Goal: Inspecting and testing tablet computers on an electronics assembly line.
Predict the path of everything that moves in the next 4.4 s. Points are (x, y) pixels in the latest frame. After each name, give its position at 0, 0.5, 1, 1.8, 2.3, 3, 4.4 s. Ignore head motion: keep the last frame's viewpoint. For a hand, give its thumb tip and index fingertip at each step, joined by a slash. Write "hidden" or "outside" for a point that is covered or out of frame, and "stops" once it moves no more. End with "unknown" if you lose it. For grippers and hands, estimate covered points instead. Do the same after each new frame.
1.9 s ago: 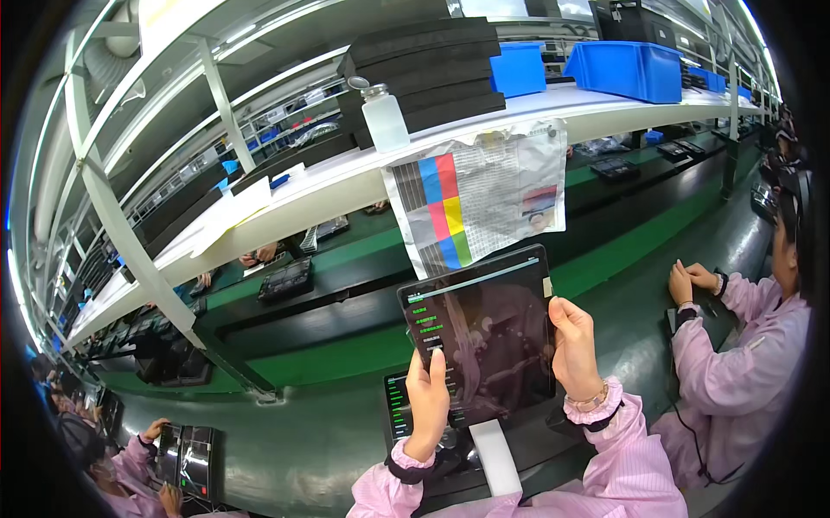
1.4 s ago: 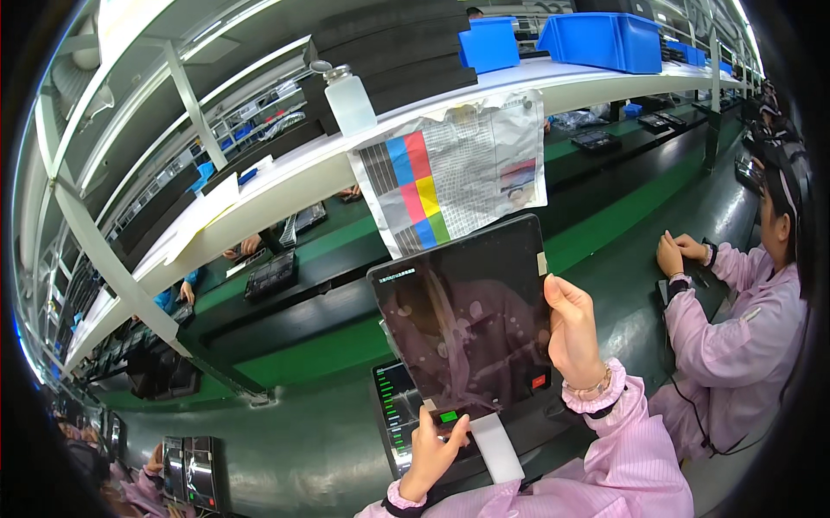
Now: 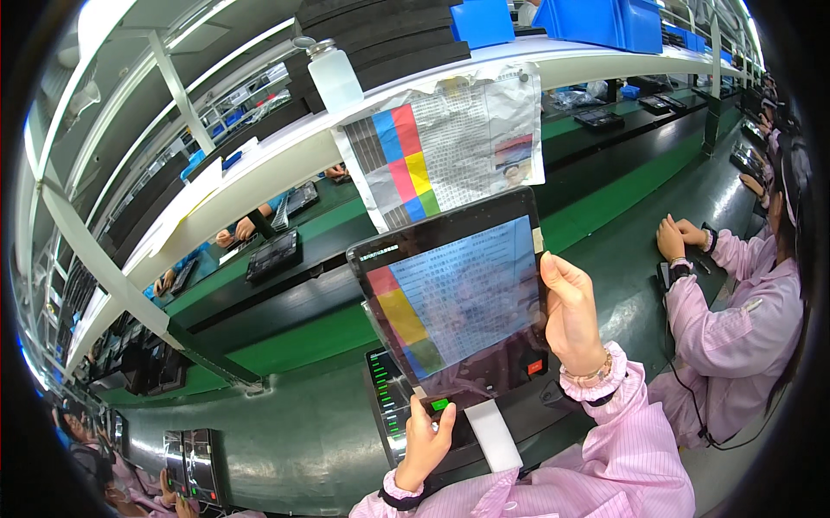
black tablet computer: (454, 304) (473, 310) (468, 308) (485, 372) (547, 356) (510, 363) (509, 357)
white foam strip: (493, 435) (493, 435) (493, 435) (493, 435) (460, 376) (556, 340) (557, 345)
left hand: (453, 410)/(436, 406) (456, 407)/(437, 392) (455, 418)/(441, 397) (430, 375)/(441, 366) (513, 478)/(527, 443) (553, 467)/(571, 446) (520, 452)/(502, 426)
right hand: (550, 257)/(526, 270) (558, 268)/(535, 274) (561, 264)/(536, 273) (555, 334)/(533, 316) (580, 309)/(568, 316) (576, 376)/(575, 341) (583, 374)/(578, 367)

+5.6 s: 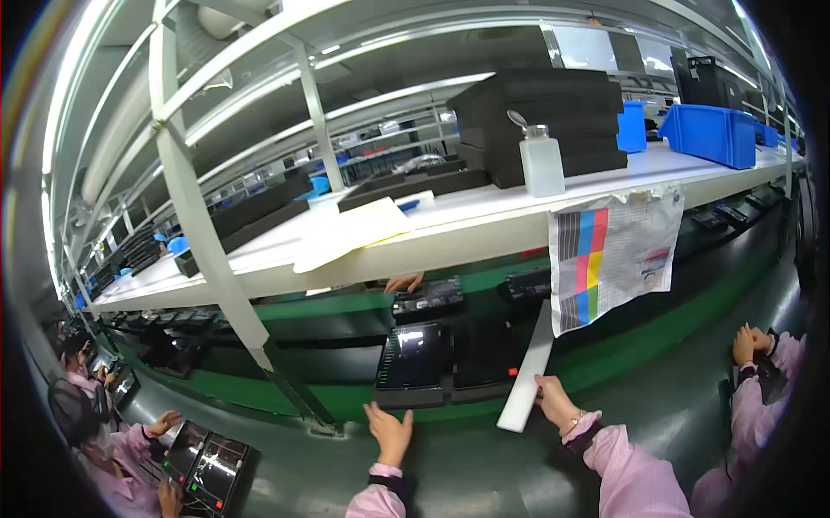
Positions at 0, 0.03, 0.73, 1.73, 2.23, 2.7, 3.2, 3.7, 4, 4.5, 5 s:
dark foam tray: (450, 372) (335, 372) stops
white foam strip: (530, 369) (527, 368) (528, 420) stops
left hand: (416, 421)/(377, 408) (419, 416)/(380, 404) (514, 437)/(519, 432) (525, 439)/(525, 433) stops
right hand: (538, 382)/(530, 383) (533, 380)/(526, 382) (536, 435)/(532, 440) (546, 438)/(542, 441) stops

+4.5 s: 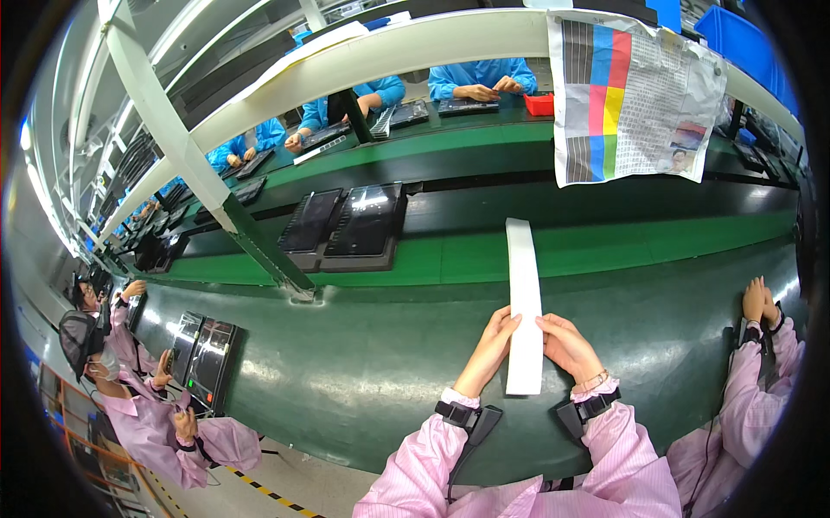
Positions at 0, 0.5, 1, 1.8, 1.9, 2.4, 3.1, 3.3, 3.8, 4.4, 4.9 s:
right hand: (543, 322)/(539, 327) (545, 322)/(539, 324) (548, 314)/(540, 320) (548, 315)/(538, 317) (548, 315)/(538, 317) (549, 315)/(540, 322) (549, 319)/(541, 323) (549, 317)/(540, 321) (549, 319)/(543, 325) (533, 333)/(521, 332) (526, 324)/(508, 326)

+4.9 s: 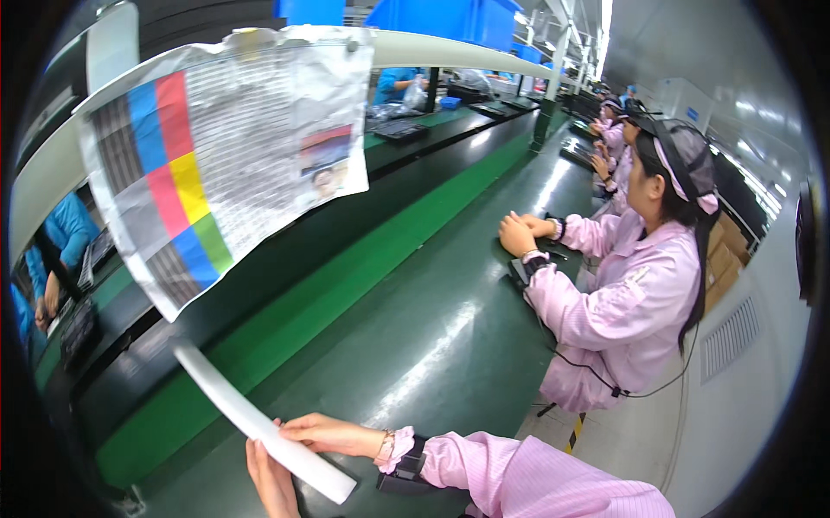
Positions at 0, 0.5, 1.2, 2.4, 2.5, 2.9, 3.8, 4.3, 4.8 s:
white foam strip: (255, 425) (244, 419) (238, 413) (243, 416) (239, 421) (249, 423) (233, 408) (230, 391) (226, 373)
right hand: (284, 435)/(274, 443) (286, 439)/(277, 449) (287, 442)/(281, 451) (321, 430)/(308, 438) (357, 511)/(334, 502) outside (277, 436)/(270, 448) (278, 436)/(270, 443) (277, 439)/(278, 448)

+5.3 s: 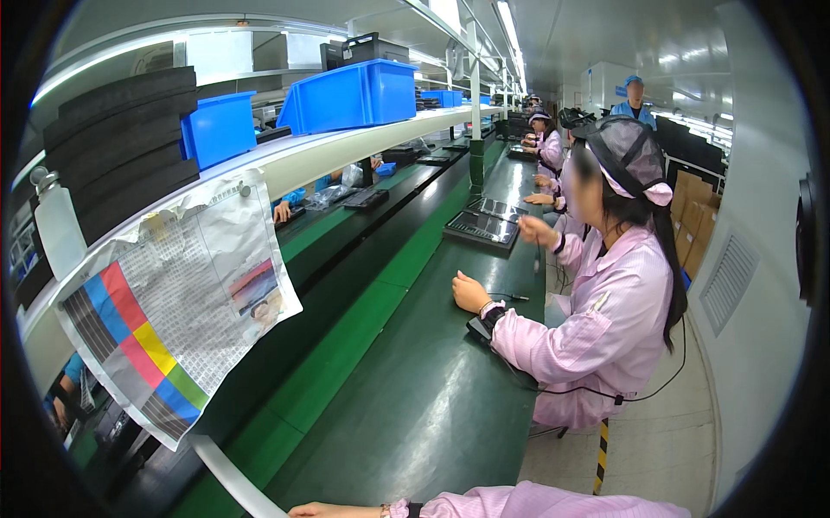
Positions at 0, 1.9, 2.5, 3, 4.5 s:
white foam strip: (239, 486) (245, 494) (245, 493) (272, 513) (267, 513)

